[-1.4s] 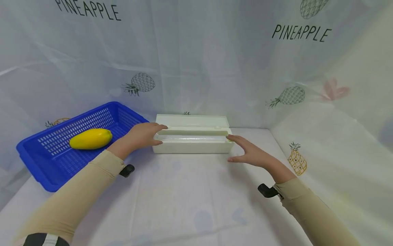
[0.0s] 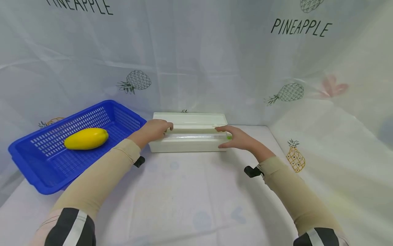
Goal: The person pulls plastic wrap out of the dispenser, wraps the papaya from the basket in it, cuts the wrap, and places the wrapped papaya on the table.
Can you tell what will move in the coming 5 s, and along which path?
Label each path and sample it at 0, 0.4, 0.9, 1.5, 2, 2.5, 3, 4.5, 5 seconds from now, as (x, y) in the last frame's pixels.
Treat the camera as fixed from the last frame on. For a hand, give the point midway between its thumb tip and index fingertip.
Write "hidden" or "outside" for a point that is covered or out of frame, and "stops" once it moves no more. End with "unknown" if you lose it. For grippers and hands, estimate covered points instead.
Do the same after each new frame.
clear plastic wrap sheet: (190, 137) (190, 137) (190, 137) (191, 135) (191, 133) (191, 131) (192, 129) (194, 112) (195, 106)
left hand: (166, 133) (162, 130) (161, 130) (162, 130) (160, 128) (160, 125) (162, 126) (159, 100) (157, 87)
right hand: (218, 139) (220, 137) (219, 142) (223, 135) (224, 130) (223, 132) (223, 126) (232, 99) (235, 86)

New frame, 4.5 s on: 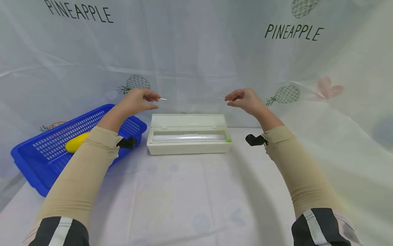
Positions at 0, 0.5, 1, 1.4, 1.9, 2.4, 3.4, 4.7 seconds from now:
clear plastic wrap sheet: (192, 115) (193, 108) (192, 102) (193, 104) (193, 113) (194, 125) (192, 167) (190, 181)
left hand: (158, 103) (156, 91) (154, 81) (152, 84) (149, 102) (142, 114) (140, 198) (143, 228)
right hand: (228, 101) (231, 89) (235, 80) (237, 83) (244, 90) (252, 110) (256, 178) (236, 210)

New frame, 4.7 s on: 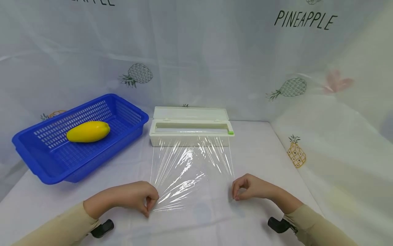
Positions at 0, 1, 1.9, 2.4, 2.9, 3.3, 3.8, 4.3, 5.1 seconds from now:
yellow papaya: (89, 132) (89, 132) (89, 132) (89, 132) (88, 132) (90, 131) (94, 123) (113, 112) (168, 134)
left hand: (146, 218) (145, 201) (108, 134) (95, 126) (96, 128) (93, 131) (97, 118) (116, 109) (166, 129)
right hand: (238, 203) (233, 189) (224, 149) (199, 150) (191, 159) (186, 160) (185, 162) (185, 159) (186, 154)

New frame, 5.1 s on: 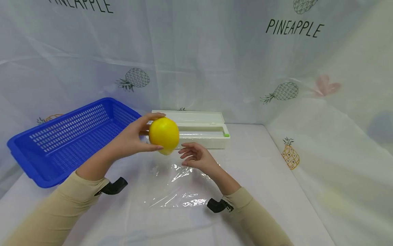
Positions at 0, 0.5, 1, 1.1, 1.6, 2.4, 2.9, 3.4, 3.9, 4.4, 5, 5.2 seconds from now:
yellow papaya: (164, 135) (179, 142) (188, 147) (188, 149) (188, 158) stops
left hand: (163, 132) (173, 140) (171, 150) (172, 152) (175, 160) (177, 163) (175, 163) (167, 166) (160, 190) (153, 209) (148, 212) (147, 210)
right hand: (182, 156) (193, 154) (207, 150) (206, 152) (205, 160) (206, 164) (207, 163) (215, 168) (223, 190) (229, 207) stops

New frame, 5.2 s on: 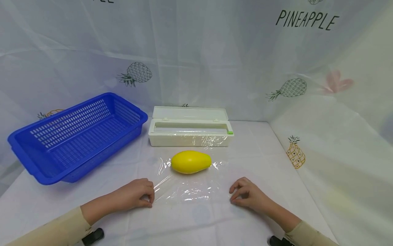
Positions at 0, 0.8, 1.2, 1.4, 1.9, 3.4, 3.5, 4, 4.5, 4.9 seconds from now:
clear plastic wrap sheet: (192, 179) (192, 175) (192, 172) (192, 168) (192, 163) (191, 153) stops
left hand: (149, 209) (145, 192) (145, 185) (147, 180) (152, 166) (162, 151) (162, 151) (162, 155) (161, 152) (168, 148)
right hand: (233, 205) (238, 188) (238, 178) (238, 175) (235, 165) (222, 151) (222, 151) (219, 158) (219, 157) (213, 153)

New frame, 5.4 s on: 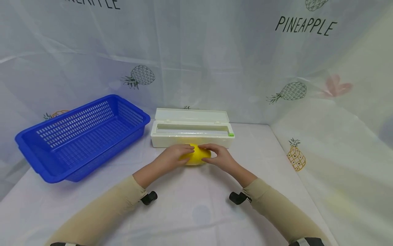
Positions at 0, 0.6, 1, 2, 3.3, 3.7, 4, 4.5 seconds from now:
right hand: (201, 154) (197, 153) (192, 152) (194, 154) (199, 151) stops

